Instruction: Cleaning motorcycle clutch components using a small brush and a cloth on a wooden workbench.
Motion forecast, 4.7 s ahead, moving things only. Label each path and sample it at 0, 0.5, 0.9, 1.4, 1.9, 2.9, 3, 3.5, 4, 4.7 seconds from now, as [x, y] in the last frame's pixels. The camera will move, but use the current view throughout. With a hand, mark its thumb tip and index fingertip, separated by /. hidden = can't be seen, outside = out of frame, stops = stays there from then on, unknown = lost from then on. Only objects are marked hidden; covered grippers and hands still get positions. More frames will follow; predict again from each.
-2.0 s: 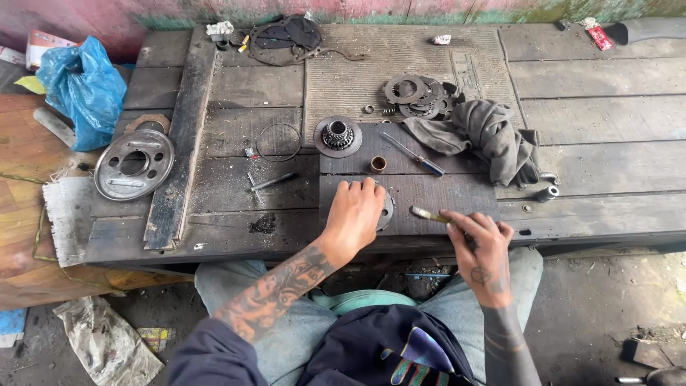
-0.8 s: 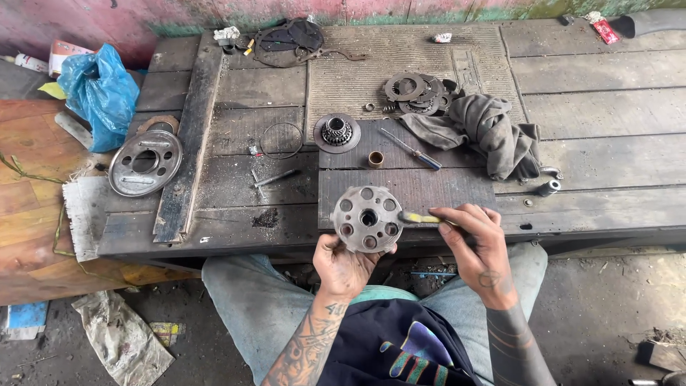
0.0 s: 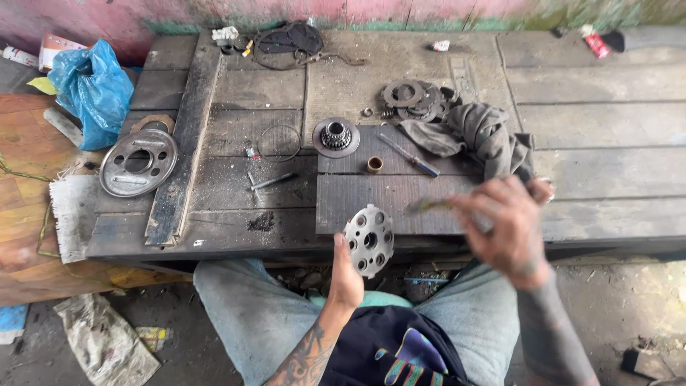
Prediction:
round metal clutch hub plate with holes: [370, 240] [378, 245] [379, 239] [378, 234] [390, 246] [396, 230] [395, 235] [404, 260] [388, 252] [408, 255]
small yellow-handled brush: [452, 204] [449, 212] [439, 222] [435, 238] [421, 248] [421, 240] [418, 246] [434, 264] [444, 252] [439, 293]
left hand: [346, 235]/[371, 214] [353, 229]/[362, 214] [352, 230]/[356, 217] [362, 224]/[369, 241] [403, 274]/[387, 238] [408, 245]/[393, 223] [403, 257]/[396, 224] [408, 295]/[400, 251] [377, 232]/[379, 253] [415, 286]/[406, 249]
right hand: [451, 212]/[449, 205] [444, 217]/[441, 214] [431, 224]/[428, 220] [423, 239]/[408, 232] [408, 253]/[409, 247] [423, 245]/[419, 242] [415, 246]/[414, 247] [432, 274]/[422, 260] [429, 261]/[420, 253] [429, 272]/[426, 285]

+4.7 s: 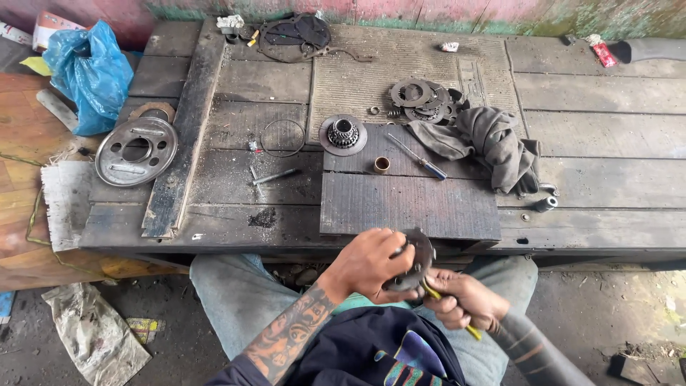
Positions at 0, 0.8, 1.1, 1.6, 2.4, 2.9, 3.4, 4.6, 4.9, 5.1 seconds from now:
round metal clutch hub plate with holes: [414, 261] [402, 246] [398, 271] [395, 255] [378, 251] [397, 254] [394, 263] [401, 265] stops
small yellow-handled brush: [439, 299] [424, 263] [434, 317] [449, 266] [472, 245] [440, 252] [453, 253] stops
left hand: [419, 293]/[411, 254] [411, 262]/[398, 248] [399, 283]/[400, 267] [382, 243]/[385, 232] [346, 232]/[372, 219] [372, 247]/[380, 229] [372, 249]/[381, 232] [379, 251]/[406, 255] [382, 249]/[410, 250] [382, 249]/[407, 256]
right hand: [430, 278]/[427, 291] [420, 274]/[418, 267] [419, 288]/[416, 302] [430, 268]/[427, 262] [455, 254]/[457, 237] [422, 250]/[421, 237] [434, 247]/[429, 243] [439, 255]/[438, 244] [432, 256]/[433, 243] [433, 253]/[436, 243]

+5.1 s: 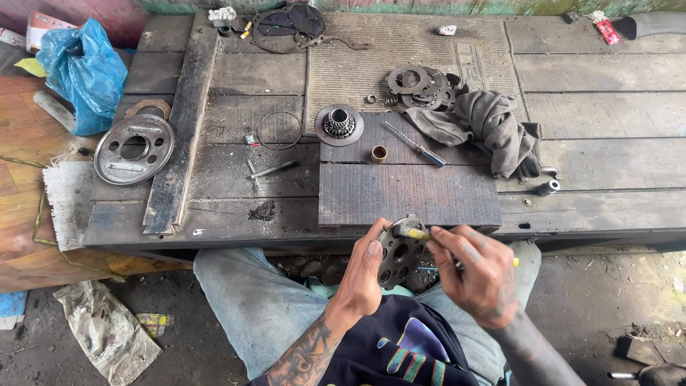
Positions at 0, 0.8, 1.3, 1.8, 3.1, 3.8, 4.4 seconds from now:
round metal clutch hub plate with holes: [401, 252] [390, 252] [392, 254] [381, 243] [378, 222] [381, 198] [375, 195]
small yellow-handled brush: [452, 243] [445, 254] [449, 243] [444, 253] [413, 263] [412, 184] [404, 178]
left hand: [377, 239]/[404, 245] [356, 237]/[382, 217] [370, 244]/[391, 249] [363, 253]/[383, 238] [341, 226]/[362, 199] [360, 177]/[377, 180] [380, 209]/[349, 201]
right hand: [431, 241]/[433, 231] [422, 255]/[421, 240] [428, 244]/[426, 232] [421, 257]/[418, 245] [403, 265]/[401, 252] [395, 188]/[397, 177] [386, 182]/[389, 172]

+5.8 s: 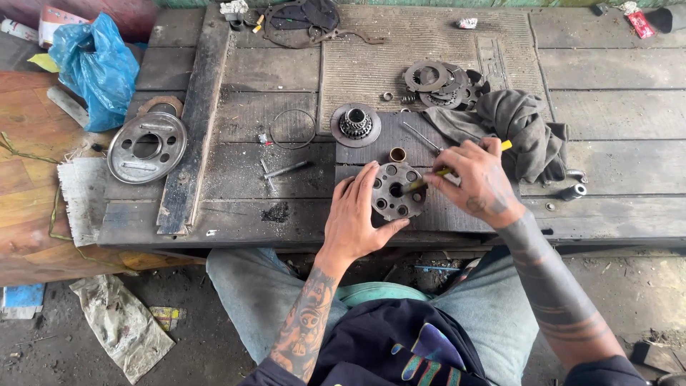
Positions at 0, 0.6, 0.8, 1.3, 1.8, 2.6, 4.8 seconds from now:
small yellow-handled brush: [450, 169] [439, 181] [439, 180] [443, 178] [444, 175] [449, 178] [453, 180]
left hand: [410, 225]/[377, 166] [409, 225]/[379, 164] [410, 224]/[379, 163] [409, 224]/[378, 162] [407, 221]/[376, 163] [410, 219]/[376, 164] [615, 221]/[622, 196]
right hand: [427, 182]/[436, 173] [413, 195]/[423, 192] [413, 194]/[421, 191] [415, 191]/[423, 188] [417, 188]/[426, 184] [419, 181]/[432, 184] [420, 181]/[435, 185]

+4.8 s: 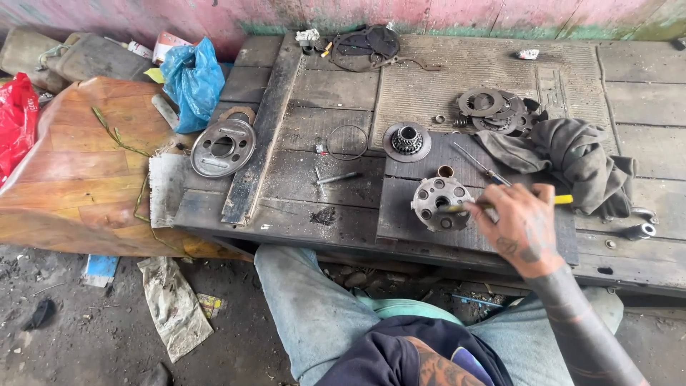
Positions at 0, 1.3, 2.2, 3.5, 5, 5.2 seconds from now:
small yellow-handled brush: [502, 205] [498, 206] [529, 182] [497, 190] [503, 189] [509, 180]
left hand: [677, 257]/outside outside [460, 232]/[432, 177] [445, 242]/[429, 175] [431, 238]/[428, 189] [431, 236]/[424, 190]
right hand: [468, 203]/[482, 209] [468, 205]/[482, 206] [485, 191]/[498, 190] [467, 201]/[477, 197] [470, 202]/[482, 197] [473, 195]/[483, 189]

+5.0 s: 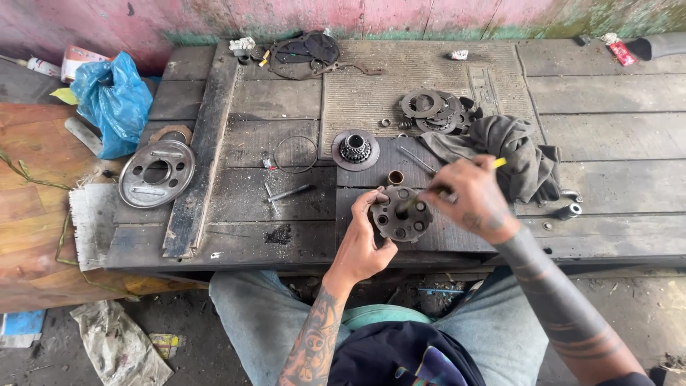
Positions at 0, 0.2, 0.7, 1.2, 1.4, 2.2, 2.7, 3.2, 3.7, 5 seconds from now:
small yellow-handled brush: [448, 186] [453, 176] [441, 185] [438, 187] [436, 198] [441, 201] [464, 208] [461, 213] [473, 215] [475, 206]
left hand: [386, 242]/[378, 194] [386, 241]/[373, 196] [386, 242]/[369, 192] [385, 243]/[373, 193] [382, 241]/[375, 191] [416, 245]/[389, 192] [417, 247]/[395, 194] [424, 248]/[403, 197] stops
right hand: [420, 201]/[430, 195] [422, 193]/[430, 187] [413, 199]/[422, 193] [408, 199]/[418, 198] [411, 205]/[421, 202] [413, 209]/[424, 207] [431, 218]/[442, 214] [428, 219]/[438, 219] [439, 220]/[451, 219] [444, 214]/[457, 211]

